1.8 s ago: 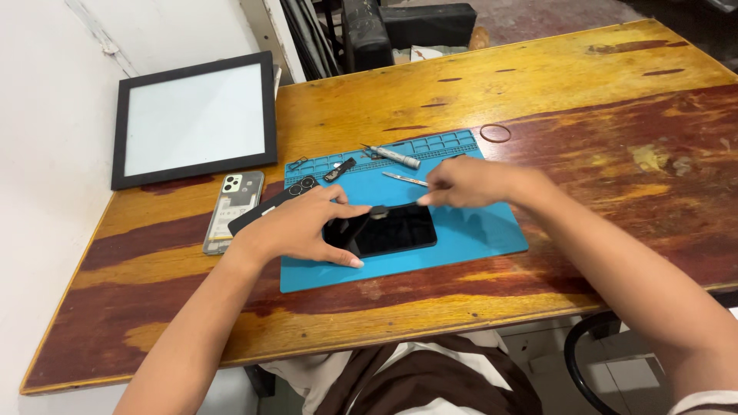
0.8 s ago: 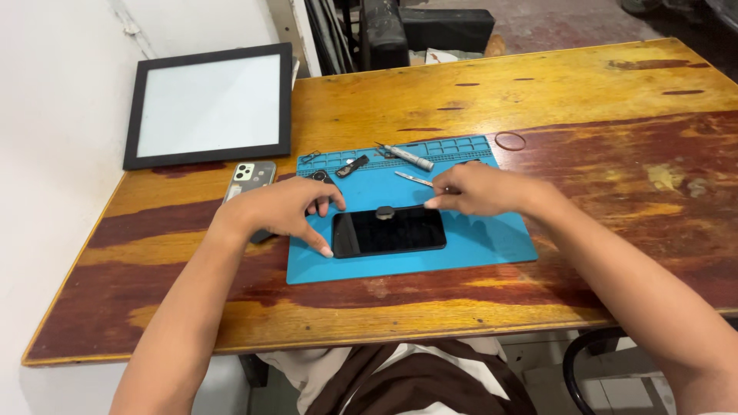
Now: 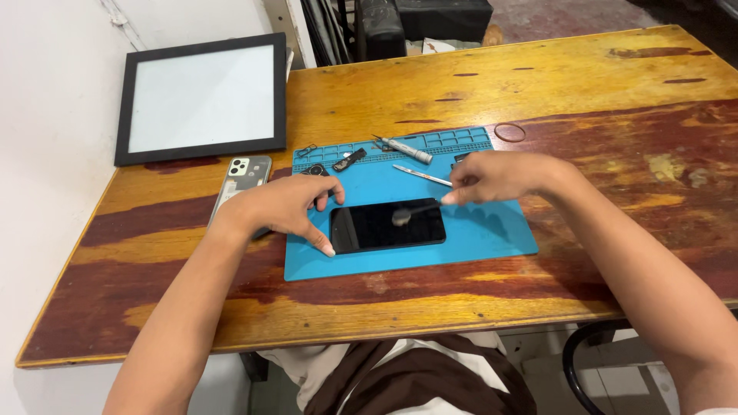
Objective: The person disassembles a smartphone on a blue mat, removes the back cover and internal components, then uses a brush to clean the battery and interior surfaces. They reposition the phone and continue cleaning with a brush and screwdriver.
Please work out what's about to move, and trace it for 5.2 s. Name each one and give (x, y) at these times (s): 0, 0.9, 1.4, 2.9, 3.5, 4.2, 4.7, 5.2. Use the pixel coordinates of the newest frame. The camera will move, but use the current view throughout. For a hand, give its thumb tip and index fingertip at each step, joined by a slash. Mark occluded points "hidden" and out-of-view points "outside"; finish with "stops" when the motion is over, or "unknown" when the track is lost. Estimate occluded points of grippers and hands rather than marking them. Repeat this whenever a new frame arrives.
black cleaning brush: (444, 204) (409, 227) (400, 232) (398, 209) (409, 212) (432, 210) (453, 197) (467, 201)
left hand: (326, 258)/(338, 204) (326, 257)/(336, 202) (326, 257)/(338, 202) (327, 258)/(338, 199) (328, 258)/(338, 200) (326, 256)/(340, 201) (340, 255)/(338, 206) (403, 250)/(426, 216)
right hand: (444, 205)/(471, 206) (411, 227)/(443, 218) (404, 232)/(437, 223) (396, 210)/(423, 205) (408, 216)/(439, 207) (434, 214)/(468, 208) (453, 205)/(489, 195) (473, 207)/(507, 196)

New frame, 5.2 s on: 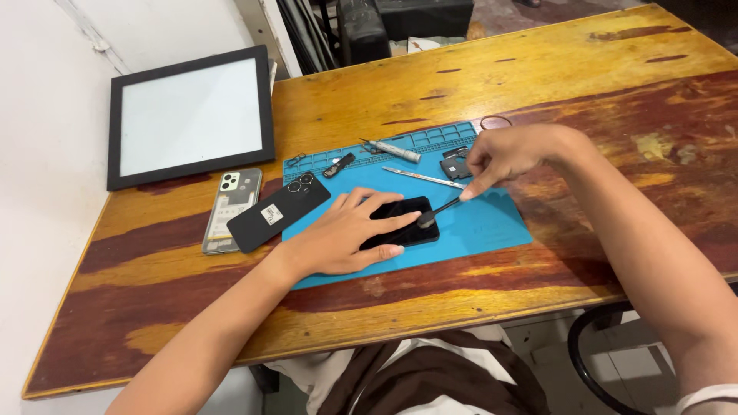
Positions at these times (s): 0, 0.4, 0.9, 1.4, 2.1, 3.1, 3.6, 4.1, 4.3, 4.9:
black smartphone with open back: (384, 226) (384, 226) (384, 226) (384, 226) (384, 226) (383, 226) (382, 225) (380, 238) (379, 246) (380, 248)
black cleaning brush: (459, 199) (470, 212) (436, 211) (434, 213) (458, 219) (449, 157) (460, 147) (442, 178) (434, 190) (434, 192)
left hand: (398, 253)/(419, 218) (395, 253)/(418, 219) (395, 253)/(415, 244) (399, 252)/(417, 232) (399, 248)/(401, 199) (401, 248)/(386, 214) (404, 244)/(396, 209) (404, 261)/(412, 219) (399, 271)/(412, 228) (424, 271)/(419, 229)
right hand: (465, 205)/(498, 191) (475, 214)/(505, 196) (438, 241)/(468, 221) (439, 240)/(461, 213) (463, 218)/(487, 217) (448, 169)/(469, 165) (455, 158)/(475, 154) (445, 189)/(450, 185) (440, 199)/(445, 193) (440, 203)/(448, 195)

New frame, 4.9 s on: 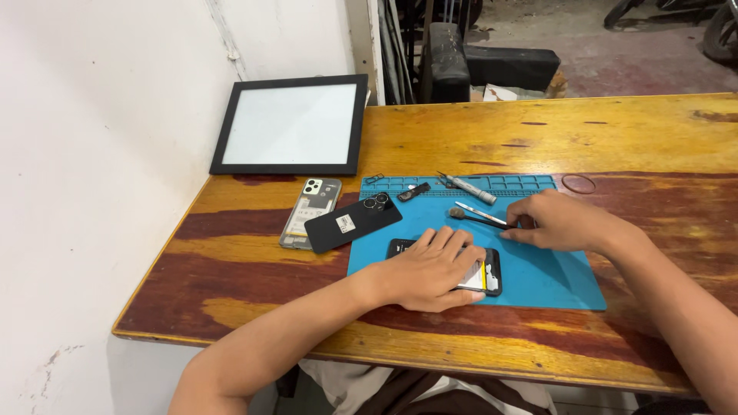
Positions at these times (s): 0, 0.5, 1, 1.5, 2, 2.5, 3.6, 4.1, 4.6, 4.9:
black cleaning brush: (502, 226) (506, 228) (512, 232) (521, 238) (541, 241) (538, 234) stops
black phone back cover: (353, 222) (358, 221) (359, 243) (354, 237) stops
small black speaker module: (413, 193) (413, 193) (413, 193) (418, 192) (428, 185) (435, 190) (436, 203) stops
metal tweezers: (491, 219) (491, 219) (491, 219) (491, 219) (491, 219) (495, 216) (478, 187) (470, 186) (465, 188) (463, 188)
left hand: (480, 299)/(480, 257) (383, 231)/(371, 184) (380, 228)/(352, 196) (407, 200)/(400, 194) (410, 191)/(412, 193) (420, 193)/(422, 203) (432, 201)/(427, 213) (434, 202)/(431, 206) stops
right hand: (503, 238)/(511, 231) (505, 240)/(512, 234) (505, 241)/(514, 237) (516, 250)/(525, 243) (543, 252)/(542, 242) (495, 225)/(494, 215) (468, 196)/(461, 192) (458, 197)/(454, 189) (453, 200)/(450, 194) (452, 202)/(448, 195)

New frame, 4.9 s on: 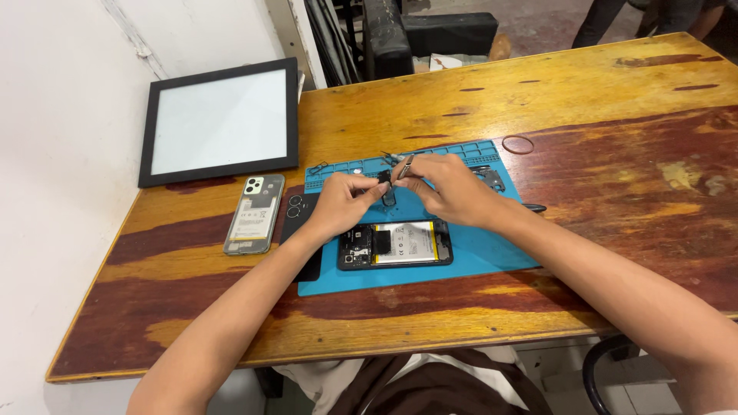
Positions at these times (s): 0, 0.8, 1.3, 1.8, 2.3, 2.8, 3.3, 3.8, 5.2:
small black speaker module: (386, 189) (349, 185) (359, 187) stops
metal tweezers: (404, 171) (448, 128) (437, 163) (433, 162) (462, 141) (449, 155) (447, 193) (446, 202) (443, 203)
gray precision screwdriver: (407, 161) (407, 161) (412, 162) (411, 169) (452, 158) (451, 160) (432, 175) stops
left hand: (386, 188)/(386, 193) (360, 189)/(359, 183) (362, 193)/(358, 178) (373, 203)/(376, 199) (383, 208)/(377, 204) (380, 195)/(370, 197) (371, 171)/(372, 192) (379, 175)/(378, 197) (380, 179)/(383, 196)
right hand: (401, 185)/(396, 179) (449, 142)/(448, 136) (427, 178)/(431, 163) (426, 177)/(433, 168) (445, 146)/(457, 142) (440, 166)/(455, 162) (428, 186)/(420, 167) (421, 195)/(419, 173) (419, 192)/(417, 171)

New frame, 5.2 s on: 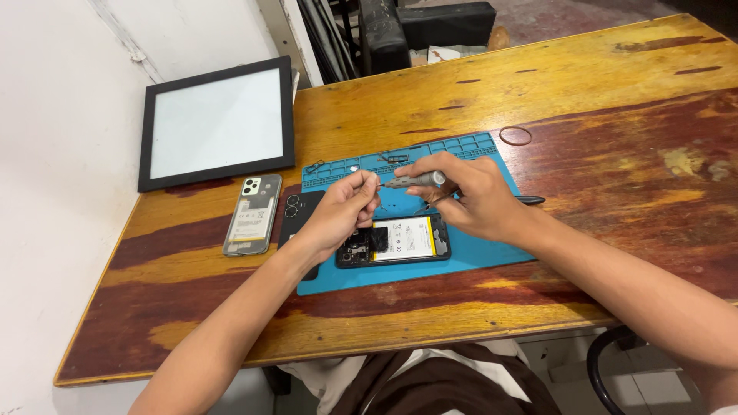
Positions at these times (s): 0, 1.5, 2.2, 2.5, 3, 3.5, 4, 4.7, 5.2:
metal tweezers: (438, 201) (436, 198) (449, 165) (455, 153) (442, 174) (433, 177) (428, 181) (439, 190) (437, 190)
gray precision screwdriver: (414, 180) (429, 174) (432, 176) (439, 175) (433, 177) (436, 178) (437, 176) (426, 165) (424, 165)
left hand: (375, 178)/(379, 195) (439, 236)/(440, 214) (389, 182)/(398, 166) (363, 192)/(367, 187) (377, 217)/(374, 211) (379, 194)/(372, 197) (388, 186)/(389, 206) stops
right hand: (414, 190)/(410, 169) (427, 189)/(417, 155) (432, 175)/(425, 152) (436, 164)/(434, 154) (433, 185)/(426, 154) (430, 194)/(431, 162) (430, 193)/(434, 159) (424, 178)/(437, 144) (425, 179)/(436, 145)

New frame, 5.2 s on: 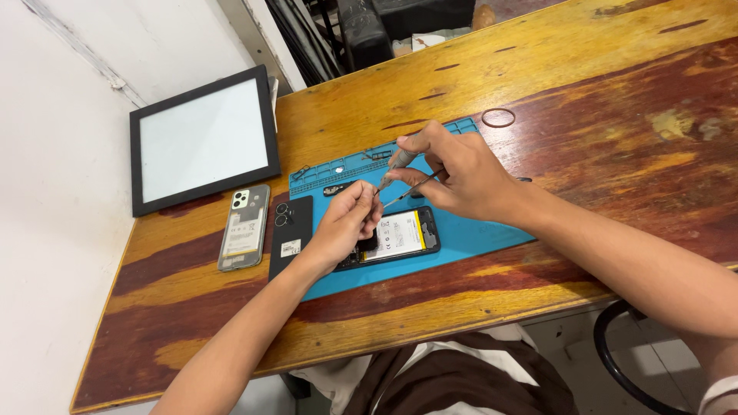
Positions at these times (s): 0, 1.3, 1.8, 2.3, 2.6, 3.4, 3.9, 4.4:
metal tweezers: (413, 187) (422, 199) (443, 154) (426, 162) (422, 160) (435, 162) (456, 138) (462, 168)
gray precision screwdriver: (397, 163) (406, 184) (421, 162) (417, 159) (412, 155) (418, 163) (432, 134) (421, 138)
left hand: (371, 189)/(376, 209) (405, 276)/(411, 242) (446, 296)/(434, 282) (500, 317)/(505, 309) (494, 306)/(497, 293) (497, 301)/(486, 289) (416, 192)/(416, 214) (386, 166)/(400, 190)
right hand: (401, 177)/(405, 142) (404, 202)/(391, 173) (410, 159)/(409, 129) (405, 158)/(410, 125) (402, 153)/(408, 126) (409, 157)/(409, 126) (427, 122)/(439, 94) (424, 137)/(443, 105)

